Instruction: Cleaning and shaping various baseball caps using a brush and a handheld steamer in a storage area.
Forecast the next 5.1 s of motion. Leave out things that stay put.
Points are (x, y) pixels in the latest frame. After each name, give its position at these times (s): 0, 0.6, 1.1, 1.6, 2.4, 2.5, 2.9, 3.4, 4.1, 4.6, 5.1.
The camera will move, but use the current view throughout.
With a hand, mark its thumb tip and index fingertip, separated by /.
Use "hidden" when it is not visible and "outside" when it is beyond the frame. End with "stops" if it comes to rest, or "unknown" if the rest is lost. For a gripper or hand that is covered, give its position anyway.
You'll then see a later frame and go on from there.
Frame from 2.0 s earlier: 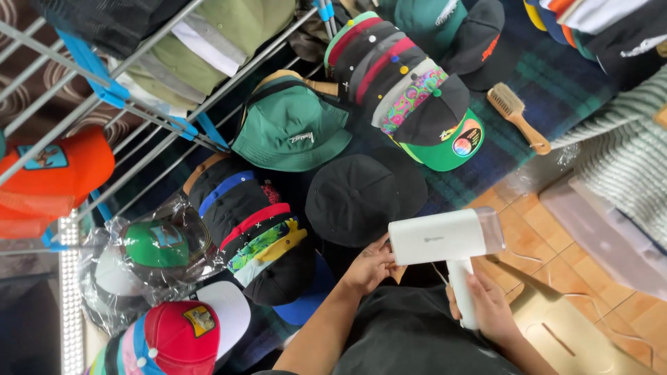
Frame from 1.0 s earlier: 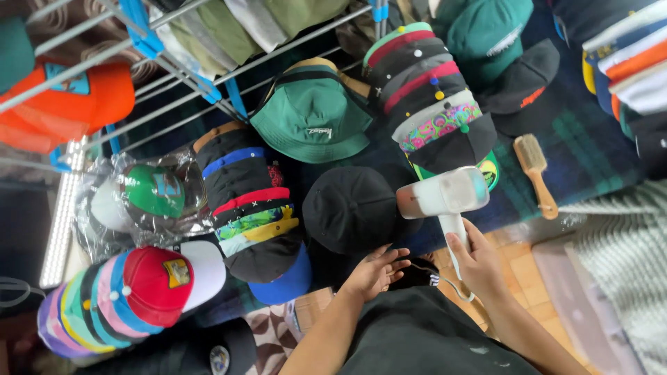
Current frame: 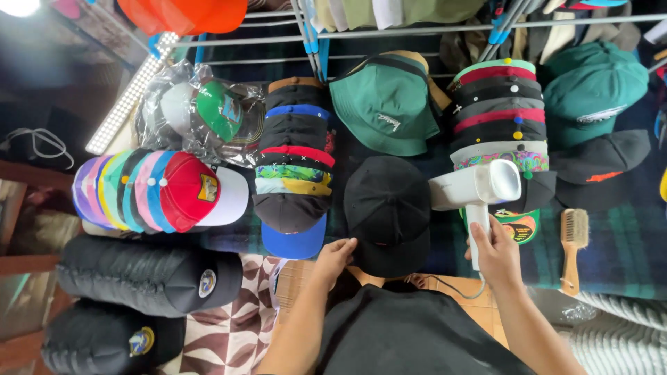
white handheld steamer: (474, 186) (446, 223) (482, 219) (517, 226) (387, 187) (366, 175) (267, 170) (262, 182) (283, 161) (288, 174) (423, 185)
black cap with orange logo: (388, 215) (380, 213) (395, 212) (397, 201) (378, 217) (375, 216) (367, 224) (367, 224) (372, 223) (374, 224) (378, 217)
left hand: (356, 239)/(356, 244) (336, 206)/(344, 214) (384, 254)/(379, 266) (430, 244)/(432, 248) (338, 231)/(342, 237) (344, 235)/(345, 237) (339, 234)/(339, 231) (305, 236)/(308, 234) (346, 233)/(344, 221) (348, 231)/(347, 221) (345, 228)/(345, 220)
right hand: (475, 223)/(483, 216) (470, 269)/(465, 263) (484, 256)/(475, 253) (485, 271)/(475, 266) (477, 222)/(473, 230) (469, 208)/(467, 208) (408, 193)/(416, 174) (400, 201)/(415, 178) (390, 182)/(398, 156) (404, 193)/(408, 167) (499, 219)/(497, 203)

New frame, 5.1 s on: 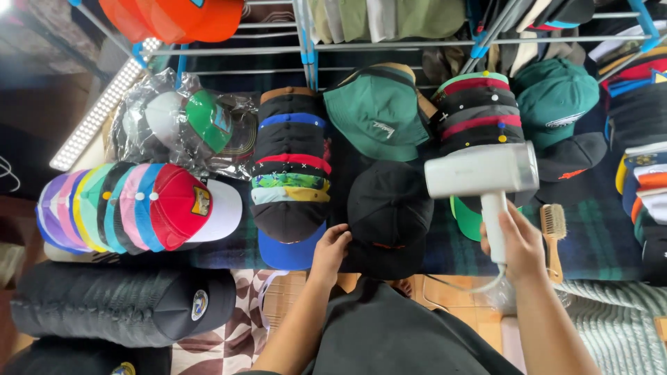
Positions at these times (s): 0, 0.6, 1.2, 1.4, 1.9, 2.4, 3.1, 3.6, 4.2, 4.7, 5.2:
white handheld steamer: (482, 171) (466, 227) (440, 220) stops
wooden brush: (552, 241) (552, 241) (552, 241) (552, 241) (567, 231) (435, 212) (410, 170) (408, 195) (437, 189) (432, 211) (430, 258)
black cap with orange logo: (389, 218) (392, 216) (395, 214) (398, 214) (442, 207) (444, 213) (437, 210) (438, 220) (439, 212) (432, 207) (398, 191)
left hand: (351, 232)/(348, 226) (349, 229)/(347, 226) (349, 232)/(346, 227) (345, 229)/(343, 225) (378, 185)/(370, 176) (366, 188)/(373, 180) (361, 189)/(370, 179) (365, 191)/(370, 180) (362, 197)/(368, 180) (376, 195)/(378, 180) (376, 196)/(376, 179)
right hand: (502, 213)/(497, 199) (467, 257)/(480, 243) (466, 246)/(459, 225) (505, 258)/(510, 230) (566, 250)/(575, 242) (462, 228)/(452, 218) (437, 187)/(425, 171) (435, 210)/(437, 208) (454, 216)/(451, 193) (454, 236)/(449, 216) (434, 273)/(437, 257)

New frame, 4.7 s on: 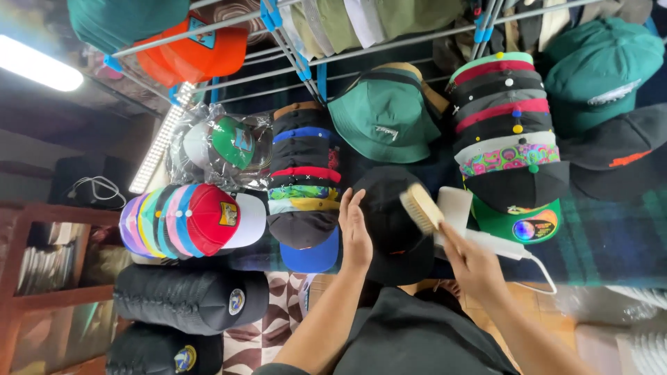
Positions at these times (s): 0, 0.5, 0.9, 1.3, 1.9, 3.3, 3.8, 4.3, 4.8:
wooden brush: (429, 218) (429, 265) (430, 235) (404, 216) (381, 293) (398, 301) (403, 273) (354, 251) (407, 269)
black cap with orange logo: (391, 223) (374, 216) (364, 217) (358, 217) (363, 217) (367, 219) stops
right hand: (451, 245)/(447, 223) (432, 283)/(440, 266) (425, 253)/(440, 242) (408, 247)/(412, 227) (386, 318)/(387, 298) (403, 325)/(404, 307) (405, 294)/(408, 278) (366, 266)/(354, 257) (401, 296)/(416, 279)

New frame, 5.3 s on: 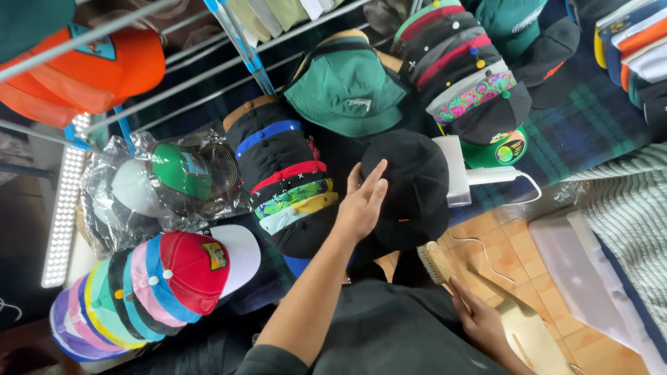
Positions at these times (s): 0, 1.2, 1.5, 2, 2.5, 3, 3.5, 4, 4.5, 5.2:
wooden brush: (442, 273) (334, 171) (385, 127) (417, 123) (453, 129) (443, 133) (434, 147) (391, 109) (378, 227) (462, 184)
black cap with orange logo: (405, 187) (403, 201) (405, 195) (414, 190) (419, 187) (417, 189) (417, 191) (411, 189) (404, 184) (408, 189)
left hand: (383, 182)/(384, 165) (394, 246)/(385, 239) (393, 247)/(390, 248) (401, 236)/(396, 236) (403, 232)/(390, 234) (399, 233)/(389, 235) (401, 231)/(388, 232) (398, 252)/(391, 243) (348, 242)/(385, 243) (393, 231)/(385, 240)
right hand: (455, 299)/(451, 277) (355, 164)/(357, 168) (403, 130)/(402, 127) (437, 129)/(421, 124) (460, 134)/(444, 130) (460, 148)/(447, 140) (460, 160)/(453, 157) (409, 114)/(395, 110) (415, 226)/(394, 226) (460, 210)/(462, 189)

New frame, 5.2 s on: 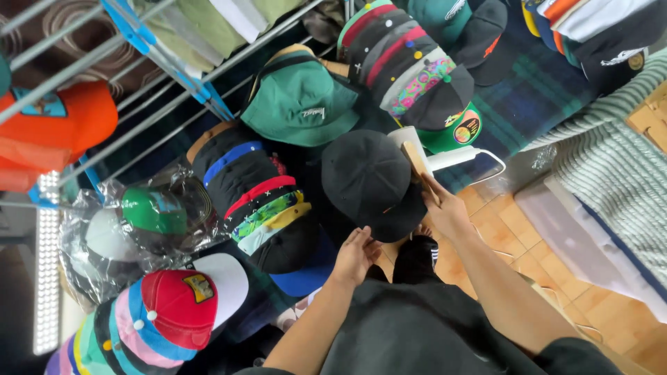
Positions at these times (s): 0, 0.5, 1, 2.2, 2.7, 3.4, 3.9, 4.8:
wooden brush: (421, 170) (486, 240) (502, 124) (505, 133) stops
black cap with orange logo: (371, 184) (372, 183) (374, 186) (385, 170) (420, 191) (395, 200) (392, 200) (394, 195)
left hand: (369, 227)/(363, 238) (358, 220)/(361, 213) (357, 231)/(345, 214) (332, 193)/(309, 176) (384, 219)/(368, 204) (352, 210)/(346, 206) (343, 205)/(335, 206) (377, 175)/(335, 199)
right hand: (426, 195)/(425, 175) (493, 261)/(492, 248) (510, 139)/(511, 139) (424, 146)/(410, 121) (461, 133)/(448, 133) (412, 153)/(409, 154) (411, 154)/(412, 151) (390, 166)/(393, 139)

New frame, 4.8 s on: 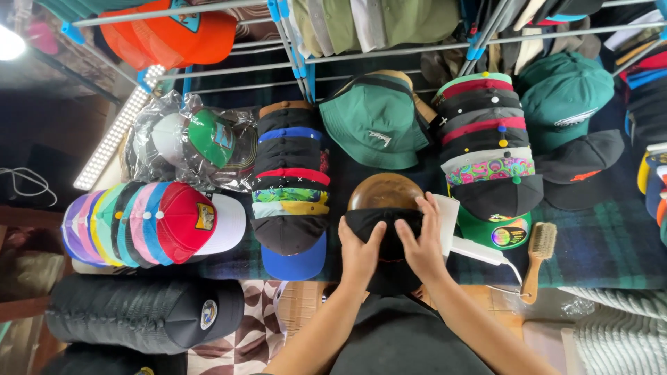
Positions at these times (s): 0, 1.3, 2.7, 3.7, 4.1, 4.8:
black cap with orange logo: (388, 248) (389, 243) (446, 251) (645, 248) (615, 244) (593, 202)
black cap with orange logo: (579, 168) (579, 168) (579, 168) (579, 168) (582, 166) (636, 144)
left hand: (386, 222)/(342, 218) (359, 194)/(348, 193) (402, 220)/(430, 223) (590, 156)/(576, 140) (597, 147)/(576, 136) (650, 154)/(619, 143)
right hand: (404, 221)/(421, 200) (409, 208)/(415, 185) (484, 272)/(464, 261) (646, 259)/(645, 254) (659, 271)/(653, 263) (634, 212)/(626, 207)

